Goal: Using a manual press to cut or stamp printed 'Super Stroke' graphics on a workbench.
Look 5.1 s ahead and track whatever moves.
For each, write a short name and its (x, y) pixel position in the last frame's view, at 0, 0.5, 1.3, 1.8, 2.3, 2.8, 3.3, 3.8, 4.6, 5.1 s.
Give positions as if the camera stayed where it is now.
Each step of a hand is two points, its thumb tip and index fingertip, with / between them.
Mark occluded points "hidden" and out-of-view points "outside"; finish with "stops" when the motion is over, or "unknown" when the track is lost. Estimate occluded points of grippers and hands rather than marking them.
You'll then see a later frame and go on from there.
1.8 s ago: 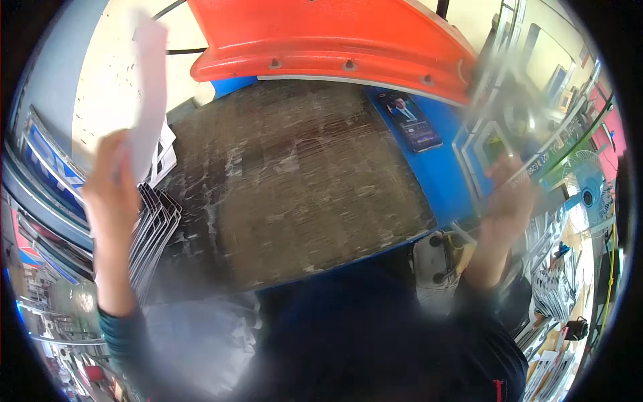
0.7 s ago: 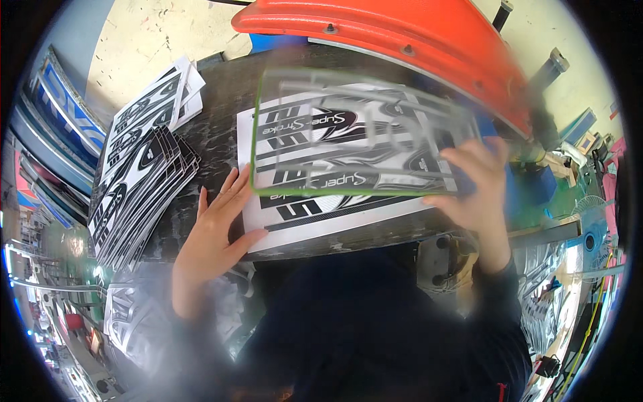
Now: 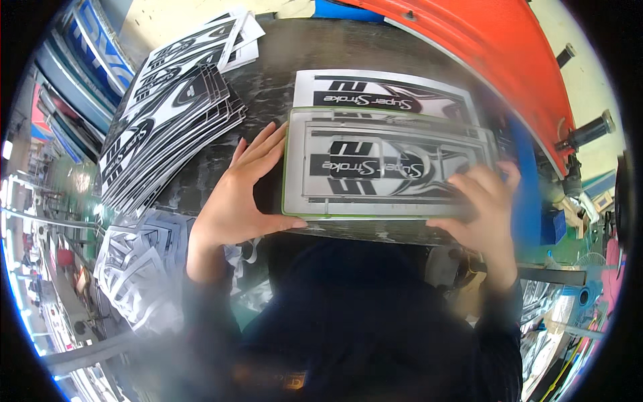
clear cutting die with green edge: (388, 165) (388, 165) (428, 170) (435, 169) (434, 169) (434, 169) (434, 168) (407, 165) (395, 162) (398, 162)
left hand: (295, 225)/(294, 134) (296, 226)/(296, 139) (290, 227)/(286, 141) (302, 228)/(283, 142) unknown
right hand: (431, 221)/(457, 182) (433, 222)/(458, 184) (462, 228)/(489, 154) (462, 226)/(490, 154) unknown

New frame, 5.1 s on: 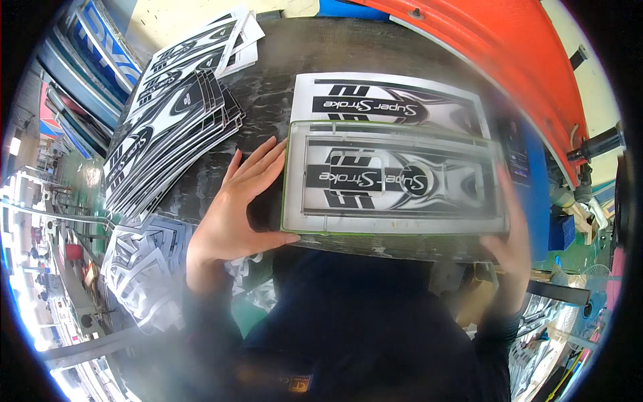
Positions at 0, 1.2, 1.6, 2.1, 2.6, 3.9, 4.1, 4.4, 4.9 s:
orange press swing head: (507, 52) (495, 43) (511, 91) (485, 122) (459, 102) (465, 83) (494, 78) (504, 45) (482, 12)
left hand: (288, 238)/(289, 150) (258, 221)/(241, 111) (353, 376)/(373, 56) (197, 270)/(21, 149) (103, 187)/(50, 167) (282, 251)/(217, 118) (300, 243)/(260, 144) (298, 237)/(272, 151) (293, 232)/(277, 147)
right hand: (480, 239)/(503, 168) (605, 160)/(600, 157) (544, 289)/(578, 184) unknown

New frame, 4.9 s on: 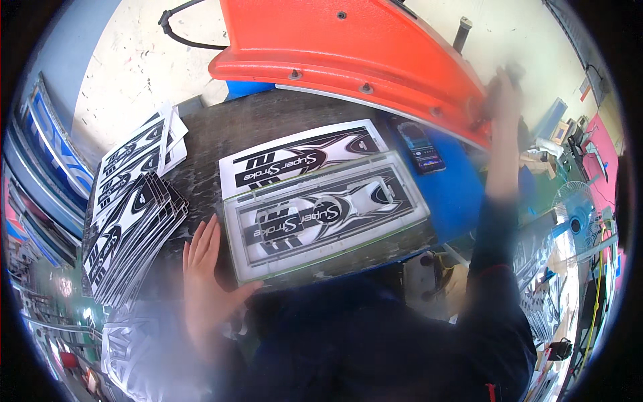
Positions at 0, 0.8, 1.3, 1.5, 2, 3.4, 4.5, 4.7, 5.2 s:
clear cutting die with green edge: (325, 214) (319, 215) (318, 140) (404, 102) (445, 102) (450, 113) (329, 161) (319, 188) (312, 205)
orange press swing head: (352, 45) (363, 74) stops
white-bordered printed sheet: (316, 186) (316, 186) (316, 186) (316, 186) (307, 199) (310, 205) (332, 233) (329, 243) (329, 243)
black-and-white Super Stroke graphic panel: hidden hidden (316, 225) (321, 220) (325, 224) (115, 207) (123, 222) stops
left hand: (253, 287)/(218, 222) (257, 283)/(214, 221) (252, 224)/(243, 190) (261, 234)/(254, 203) (269, 252)/(265, 247) (68, 254)/(63, 246) (260, 261)/(238, 205) (252, 270)/(228, 210) (249, 279)/(223, 212)
right hand: (497, 67)/(498, 74) (367, 249)/(375, 204) (394, 224)/(398, 185) (418, 207)/(407, 178) (442, 199)/(419, 169) (482, 197)/(445, 179) (395, 217)/(410, 171) (371, 226)/(380, 185) (363, 237)/(369, 195)

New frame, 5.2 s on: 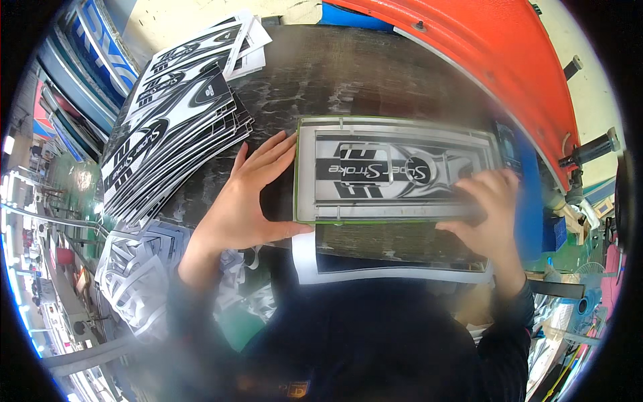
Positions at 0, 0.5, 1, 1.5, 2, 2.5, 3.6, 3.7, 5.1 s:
clear cutting die with green edge: (400, 171) (397, 171) (442, 174) (448, 173) (447, 171) (446, 170) (402, 165) (402, 165) (424, 192)
orange press swing head: (497, 52) (497, 52) (497, 52) (497, 52) (497, 52) (497, 52) hidden hidden (507, 62)
left hand: (302, 230)/(298, 143) (299, 227)/(298, 144) (288, 229)/(292, 149) (310, 234)/(285, 147) unknown
right hand: (439, 227)/(464, 186) (437, 226)/(460, 184) (472, 229)/(503, 161) (470, 227)/(495, 167) unknown

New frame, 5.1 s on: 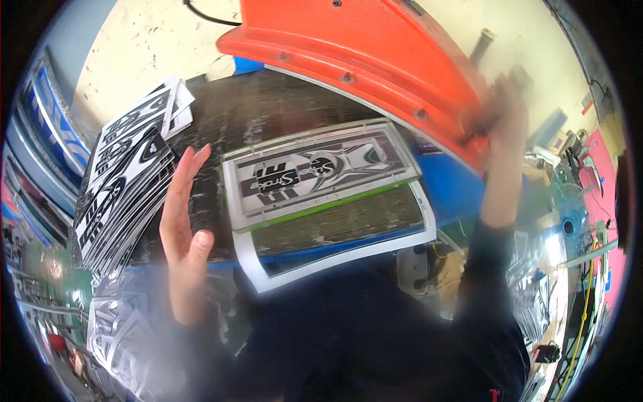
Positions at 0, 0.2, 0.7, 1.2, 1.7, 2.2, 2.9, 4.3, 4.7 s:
orange press swing head: (377, 50) (373, 63) (361, 84) (310, 129) (300, 128) (317, 135) (373, 68) (372, 39) (372, 39)
left hand: (209, 231)/(184, 149) (224, 239)/(191, 126) (290, 225)/(145, 66) (117, 160)/(72, 148) (131, 172)/(81, 169) (174, 233)/(55, 183) (253, 241)/(192, 162) (234, 248)/(203, 170) (236, 248)/(199, 172)
right hand: (499, 80)/(494, 83) (496, 99)/(485, 91) (467, 95)/(511, 52) (474, 91)/(509, 73) (464, 102)/(501, 83) (479, 88)/(523, 68) (540, 109)/(507, 71) (458, 127)/(455, 122) (439, 133)/(432, 126)

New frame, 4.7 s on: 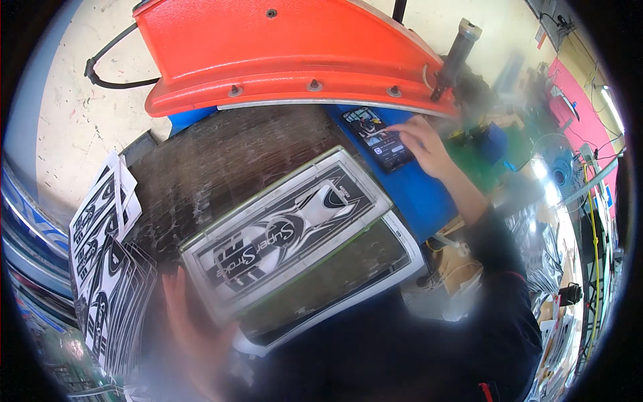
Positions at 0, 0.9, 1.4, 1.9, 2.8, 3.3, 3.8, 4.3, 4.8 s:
clear cutting die with green edge: (287, 233) (286, 230) (279, 210) (264, 173) (331, 78) (377, 105) (356, 130) (346, 129) (354, 116)
white-bordered printed sheet: (306, 265) (306, 265) (306, 265) (306, 265) (306, 265) (306, 265) (306, 265) (306, 265) (266, 293)
black-and-white Super Stroke graphic panel: (287, 233) (287, 233) (287, 233) (287, 233) (124, 256) (180, 246) (150, 244) (98, 293) (105, 299)
left hand: (227, 328)/(164, 275) (226, 327)/(166, 272) (242, 320)/(169, 269) (229, 315)/(184, 261) (78, 318)/(80, 312) (126, 290)/(124, 278) (95, 304)/(92, 292) (70, 346)/(66, 343) (222, 352)/(214, 333)
right hand: (402, 136)/(393, 129) (333, 257)/(327, 217) (334, 255)/(331, 208) (346, 241)/(344, 189) (387, 196)/(365, 168) (447, 204)/(367, 193) (438, 230)/(332, 230) (441, 212)/(349, 229) (453, 196)/(363, 214)

